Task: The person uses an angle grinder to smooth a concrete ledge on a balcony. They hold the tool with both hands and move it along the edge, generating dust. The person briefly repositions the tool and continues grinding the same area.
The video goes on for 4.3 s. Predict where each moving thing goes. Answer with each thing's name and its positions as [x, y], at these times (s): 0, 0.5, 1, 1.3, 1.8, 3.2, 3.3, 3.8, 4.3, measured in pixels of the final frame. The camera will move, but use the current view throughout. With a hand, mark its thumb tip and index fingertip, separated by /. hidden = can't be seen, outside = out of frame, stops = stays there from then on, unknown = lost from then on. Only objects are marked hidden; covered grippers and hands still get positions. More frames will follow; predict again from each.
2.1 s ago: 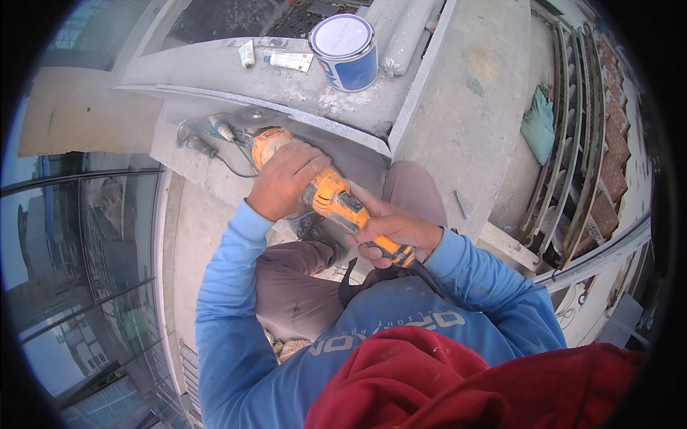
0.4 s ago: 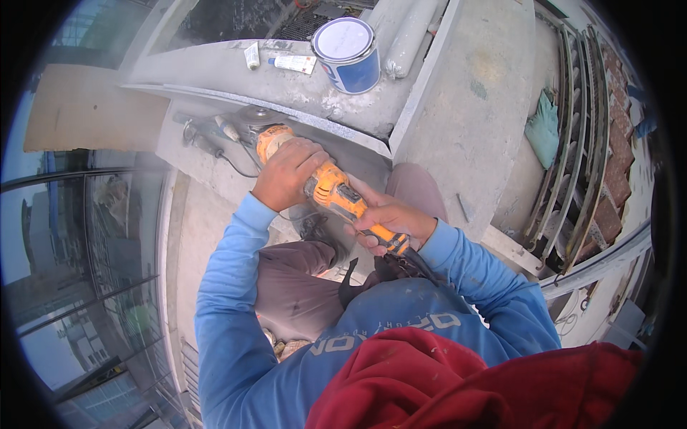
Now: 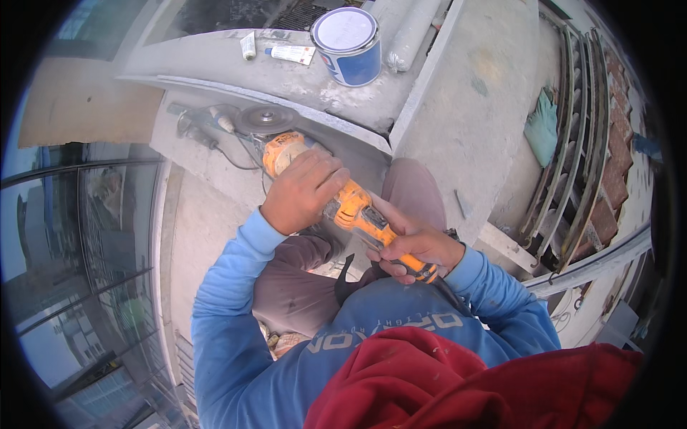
orange angle grinder: [342, 201] [341, 198] [327, 181] [331, 187] [351, 204] [354, 204] [349, 200] [334, 183] [349, 204]
left hand: [327, 199]/[344, 172] [323, 193]/[344, 170] [311, 182]/[328, 154] [315, 185]/[333, 160] [331, 201]/[352, 176] [335, 198]/[353, 176] [333, 194]/[351, 173] [315, 182]/[335, 157] [329, 196]/[351, 174]
right hand: [381, 257]/[356, 198] [379, 254]/[356, 197] [362, 231]/[342, 179] [367, 239]/[348, 186] [390, 259]/[365, 201] [393, 259]/[367, 200] [390, 254]/[364, 196] [368, 229]/[348, 181] [388, 257]/[363, 200]

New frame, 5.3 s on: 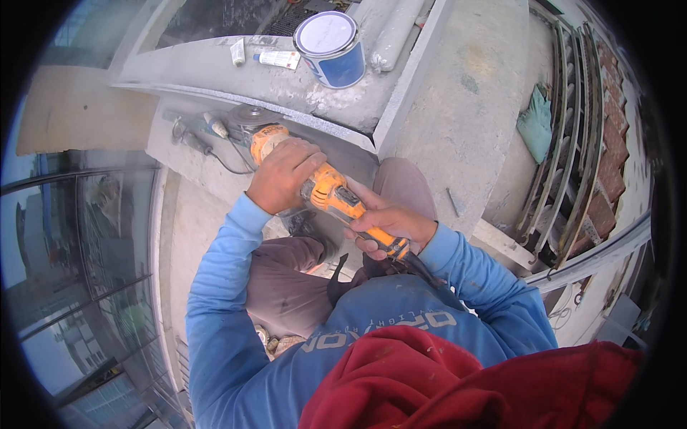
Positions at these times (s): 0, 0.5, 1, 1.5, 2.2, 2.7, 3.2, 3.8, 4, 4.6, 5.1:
orange angle grinder: [322, 186] [346, 210] [333, 200] [324, 187] [344, 212] [337, 205] [326, 189] [349, 214] [347, 214] [328, 189] [352, 217]
left hand: [309, 186]/[323, 158] [329, 203]/[347, 183] [317, 196]/[335, 173] [312, 190]/[325, 159] [330, 210]/[345, 182] [323, 202]/[340, 176] [316, 192]/[329, 161] [331, 210]/[349, 184] [329, 208]/[349, 185] [319, 192]/[331, 162] [337, 214]/[355, 188]
right hand: [355, 229]/[338, 184] [383, 263]/[359, 208] [371, 249]/[346, 200] [356, 229]/[335, 185] [379, 264]/[357, 211] [374, 253]/[351, 204] [359, 230]/[338, 186] [384, 265]/[360, 214] [382, 264]/[360, 213] [363, 231]/[341, 188] [392, 269]/[366, 214]

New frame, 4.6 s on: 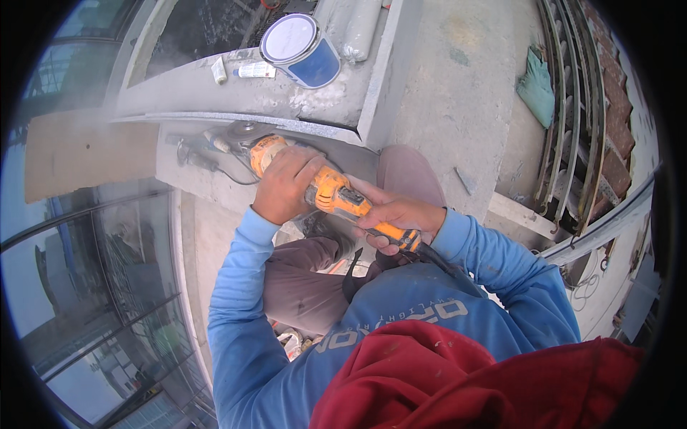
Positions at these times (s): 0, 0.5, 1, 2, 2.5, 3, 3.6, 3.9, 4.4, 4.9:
orange angle grinder: [325, 189] [351, 213] [349, 209] [343, 204] [353, 211] [332, 192] [362, 217] [354, 209] [336, 195] [362, 216]
left hand: [318, 193]/[323, 162] [337, 212]/[348, 183] [334, 202]/[346, 180] [328, 201]/[341, 176] [335, 205]/[349, 181] [322, 192]/[331, 165] [347, 211]/[360, 189] [337, 202]/[351, 180] [322, 195]/[335, 166] [345, 209]/[358, 187]
right hand: [362, 226]/[338, 186] [394, 260]/[365, 208] [390, 253]/[364, 206] [384, 248]/[357, 201] [395, 255]/[367, 207] [370, 229]/[346, 189] [404, 264]/[377, 214] [393, 252]/[368, 206] [374, 231]/[349, 191] [404, 261]/[376, 211]

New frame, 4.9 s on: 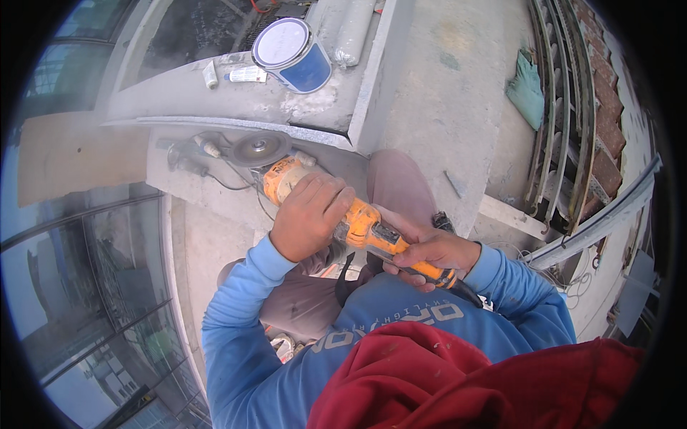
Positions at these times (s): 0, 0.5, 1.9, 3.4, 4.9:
right hand: [396, 263]/[367, 214] [383, 249]/[357, 208] [384, 248]/[357, 207] [390, 251]/[362, 209] [391, 257]/[366, 216]

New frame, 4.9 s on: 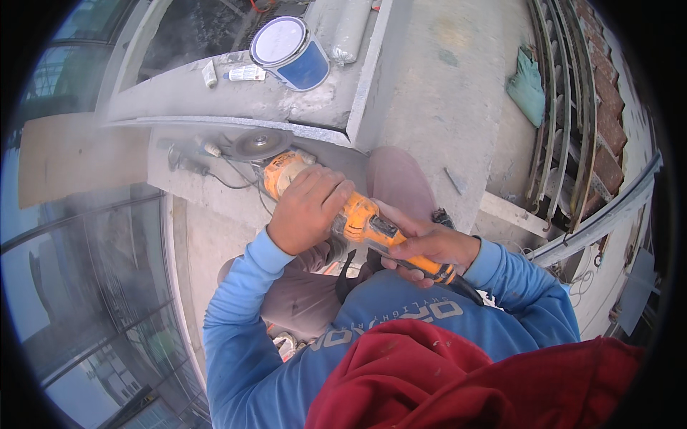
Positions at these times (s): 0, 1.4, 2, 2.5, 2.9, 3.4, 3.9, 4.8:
orange angle grinder: [351, 213] [366, 233] [346, 215] [336, 205] [359, 227] [358, 224] [340, 205] [357, 219]
left hand: [334, 208]/[350, 185] [352, 231]/[367, 200] [325, 210]/[345, 184] [319, 204]/[336, 175] [342, 220]/[359, 196] [343, 216]/[358, 194] [319, 200]/[338, 174] [339, 212]/[355, 189]
right hand: [391, 253]/[366, 212] [410, 287]/[381, 233] [384, 264]/[357, 212] [372, 250]/[348, 202] [401, 279]/[372, 225] [401, 275]/[374, 222] [376, 245]/[352, 199] [399, 266]/[370, 216]

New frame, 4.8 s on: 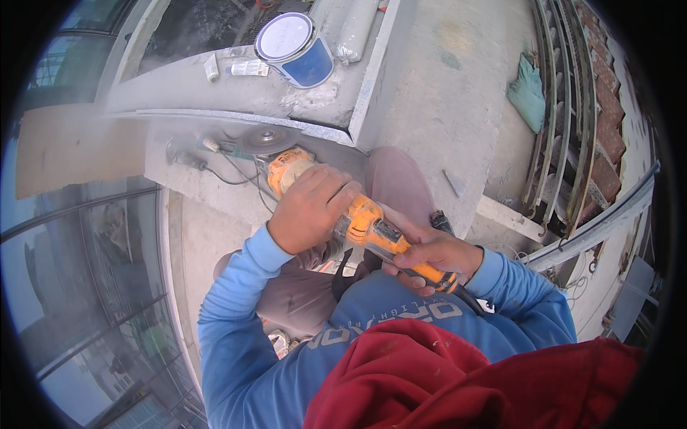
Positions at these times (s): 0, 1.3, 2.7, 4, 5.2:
orange angle grinder: [356, 217] [361, 220] [361, 216] [374, 225] [377, 227]
left hand: [338, 210]/[355, 187] [342, 219]/[360, 189] [353, 210]/[370, 190] [366, 218]/[381, 201] [366, 218]/[379, 202]
right hand: [397, 265]/[369, 215] [402, 269]/[373, 217] [411, 270]/[383, 216] [425, 278]/[396, 223] [426, 279]/[392, 224]

